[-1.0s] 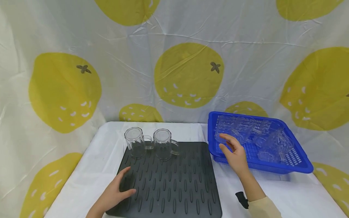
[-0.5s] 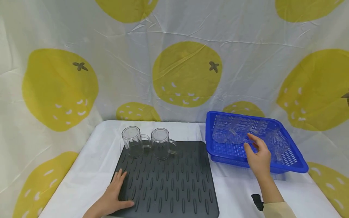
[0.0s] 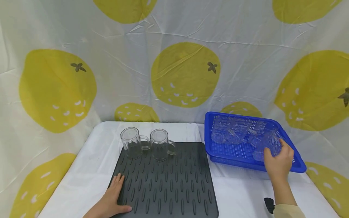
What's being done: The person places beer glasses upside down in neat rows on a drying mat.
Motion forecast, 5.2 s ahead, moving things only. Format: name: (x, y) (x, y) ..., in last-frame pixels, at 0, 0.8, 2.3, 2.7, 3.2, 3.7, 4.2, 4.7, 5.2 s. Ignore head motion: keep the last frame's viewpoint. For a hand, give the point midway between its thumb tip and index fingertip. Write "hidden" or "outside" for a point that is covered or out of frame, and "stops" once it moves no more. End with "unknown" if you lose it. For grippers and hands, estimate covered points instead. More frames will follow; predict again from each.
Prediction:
clear beer mug with handle: (267, 147) (267, 147) (264, 147) (265, 146) (269, 141) (266, 138) (259, 137) (250, 137) (235, 138)
right hand: (280, 144) (285, 150) (283, 149) (284, 147) (288, 142) (287, 139) (281, 138) (272, 137) (256, 139)

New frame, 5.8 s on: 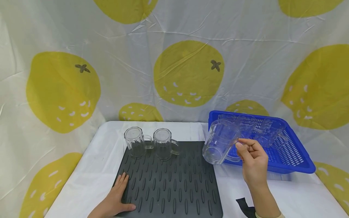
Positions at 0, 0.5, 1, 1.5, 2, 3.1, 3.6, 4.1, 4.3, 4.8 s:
clear beer mug with handle: (220, 142) (205, 151) (195, 156) (190, 159) (186, 160) (181, 164) (184, 171) (186, 181) (186, 186) (185, 185)
right hand: (242, 143) (226, 150) (216, 154) (209, 156) (205, 157) (200, 165) (207, 169) (206, 176) stops

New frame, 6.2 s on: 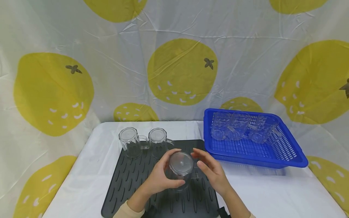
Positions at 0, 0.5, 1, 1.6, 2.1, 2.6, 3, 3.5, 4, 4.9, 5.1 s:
clear beer mug with handle: (181, 170) (183, 167) (186, 165) (188, 153) (187, 148) stops
left hand: (186, 165) (188, 162) (190, 158) (189, 144) (187, 141) (188, 138) (188, 138) (188, 139) (189, 139) (170, 154) (164, 162)
right hand: (200, 157) (200, 163) (202, 160) (204, 151) (202, 147) (200, 144) (199, 145) (199, 148) (200, 149) (212, 142) (219, 139)

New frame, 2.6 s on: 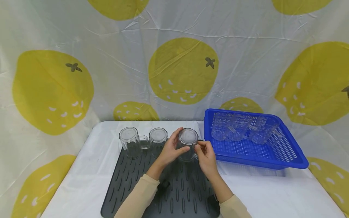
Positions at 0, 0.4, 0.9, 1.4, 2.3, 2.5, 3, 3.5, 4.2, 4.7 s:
left hand: (189, 138) (188, 138) (189, 139) (189, 139) (171, 154) (164, 162) (146, 175) (132, 181) (131, 194) (130, 195)
right hand: (200, 145) (199, 145) (200, 148) (200, 149) (213, 142) (220, 139) (233, 134) (239, 129) (237, 127) (232, 127)

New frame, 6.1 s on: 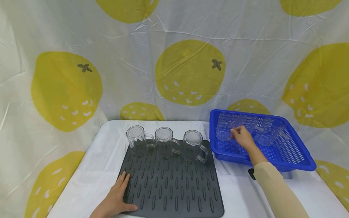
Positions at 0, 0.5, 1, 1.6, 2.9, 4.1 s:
clear beer mug with handle: (225, 127) (227, 128) (229, 130) (231, 130) (225, 122) (195, 135)
right hand: (237, 131) (239, 128) (241, 127) (244, 126) (241, 122) (214, 136)

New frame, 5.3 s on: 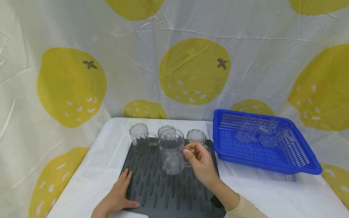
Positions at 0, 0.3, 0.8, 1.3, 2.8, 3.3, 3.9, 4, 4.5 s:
clear beer mug with handle: (172, 152) (167, 157) (167, 159) (167, 163) (170, 185) (168, 183) (163, 183) (162, 183) (148, 177)
right hand: (188, 152) (183, 157) (183, 159) (184, 166) (187, 192) (189, 166) (180, 164) (179, 165) (166, 170)

